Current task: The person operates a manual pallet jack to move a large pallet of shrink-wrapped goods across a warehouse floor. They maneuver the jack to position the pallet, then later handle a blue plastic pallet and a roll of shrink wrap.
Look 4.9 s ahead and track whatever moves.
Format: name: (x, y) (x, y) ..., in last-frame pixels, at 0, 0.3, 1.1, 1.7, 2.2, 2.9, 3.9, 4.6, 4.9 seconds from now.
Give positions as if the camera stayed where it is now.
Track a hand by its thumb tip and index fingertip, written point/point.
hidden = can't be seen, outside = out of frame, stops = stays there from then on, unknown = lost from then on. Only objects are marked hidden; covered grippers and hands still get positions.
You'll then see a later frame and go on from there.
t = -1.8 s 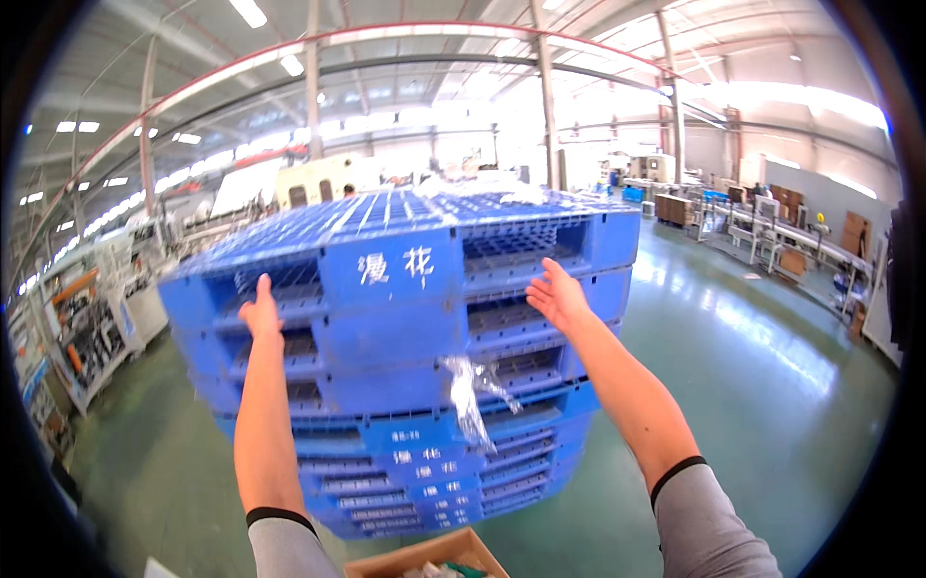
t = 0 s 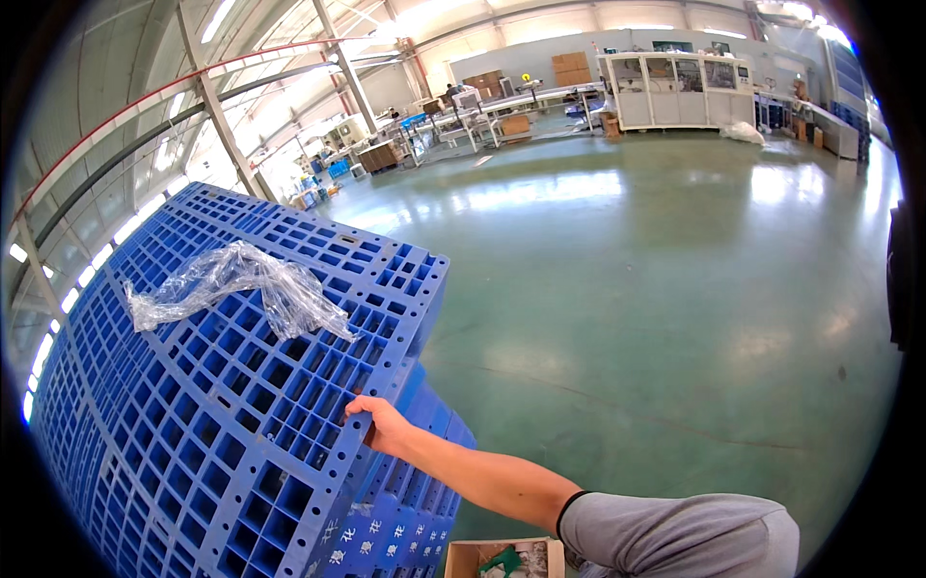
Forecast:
blue plastic pallet: (195, 368) (230, 370) (322, 381) (328, 412) (145, 493) (148, 534) outside outside outside
right hand: (350, 408)/(353, 406) (335, 456)/(332, 458) (499, 564)/(497, 571) outside unknown

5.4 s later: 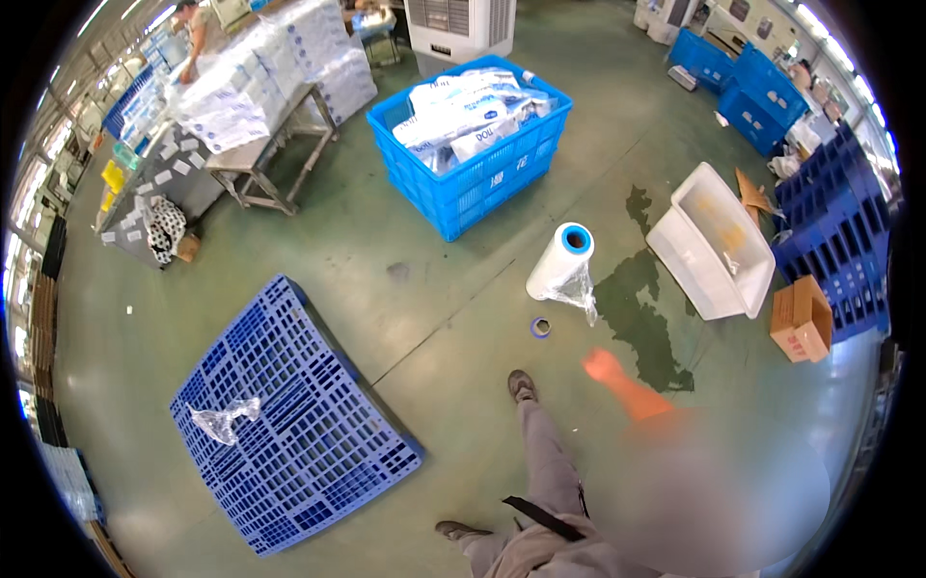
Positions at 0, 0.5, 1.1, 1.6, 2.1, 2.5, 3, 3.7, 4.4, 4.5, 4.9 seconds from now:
roll of shrink wrap: (560, 263) (548, 252) (509, 323) (435, 396) (371, 343) (352, 330) (363, 360) (372, 358) stops
left hand: outside outside (452, 451)/(448, 462) (396, 439)/(412, 448) (347, 344)/(359, 365) (250, 393)/(255, 400) (259, 421)/(261, 422) (311, 398)/(305, 401) (314, 412)/(307, 409) (326, 431)/(321, 429) (353, 445)/(354, 448)
right hand: (586, 360)/(591, 354) (554, 260)/(570, 245) (552, 301)/(561, 303) (494, 359)/(498, 363) (476, 327)/(467, 343) (431, 357)/(427, 365) (430, 399)/(427, 405) (421, 391)/(428, 396) (456, 381)/(459, 386) (475, 380)/(479, 384) (535, 332)/(548, 329)

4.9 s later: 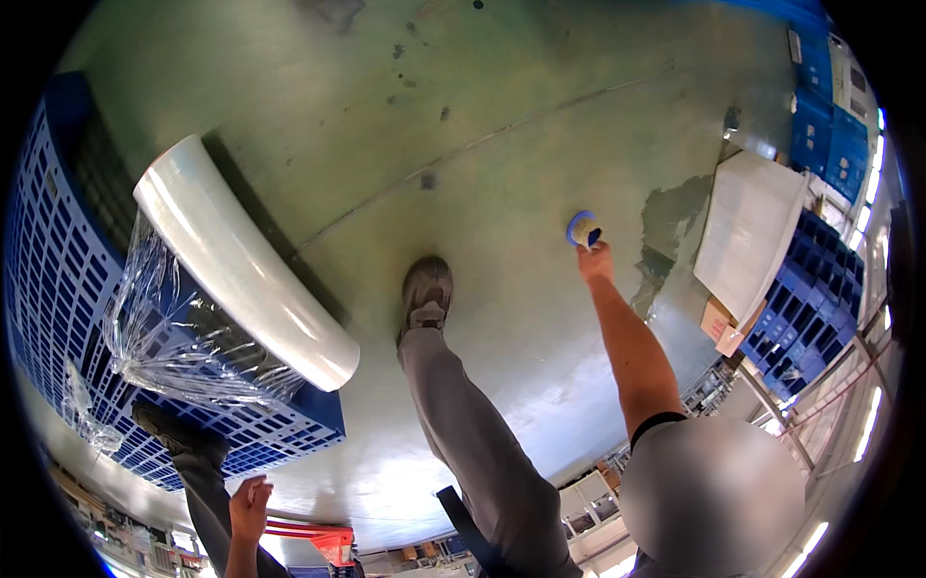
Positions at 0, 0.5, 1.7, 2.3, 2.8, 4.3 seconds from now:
small blue tape roll: (583, 230) (463, 247) (172, 148) (178, 145) hidden hidden
left hand: (263, 489)/(264, 482) (312, 493)/(298, 476) (198, 562)/(180, 531) outside/(175, 547) (224, 574)/(205, 542) (315, 557)/(311, 542)
right hand: (575, 245)/(592, 245) (474, 267)/(478, 258) (161, 138)/(170, 126) (168, 142)/(171, 135) (156, 176)/(183, 140) unknown

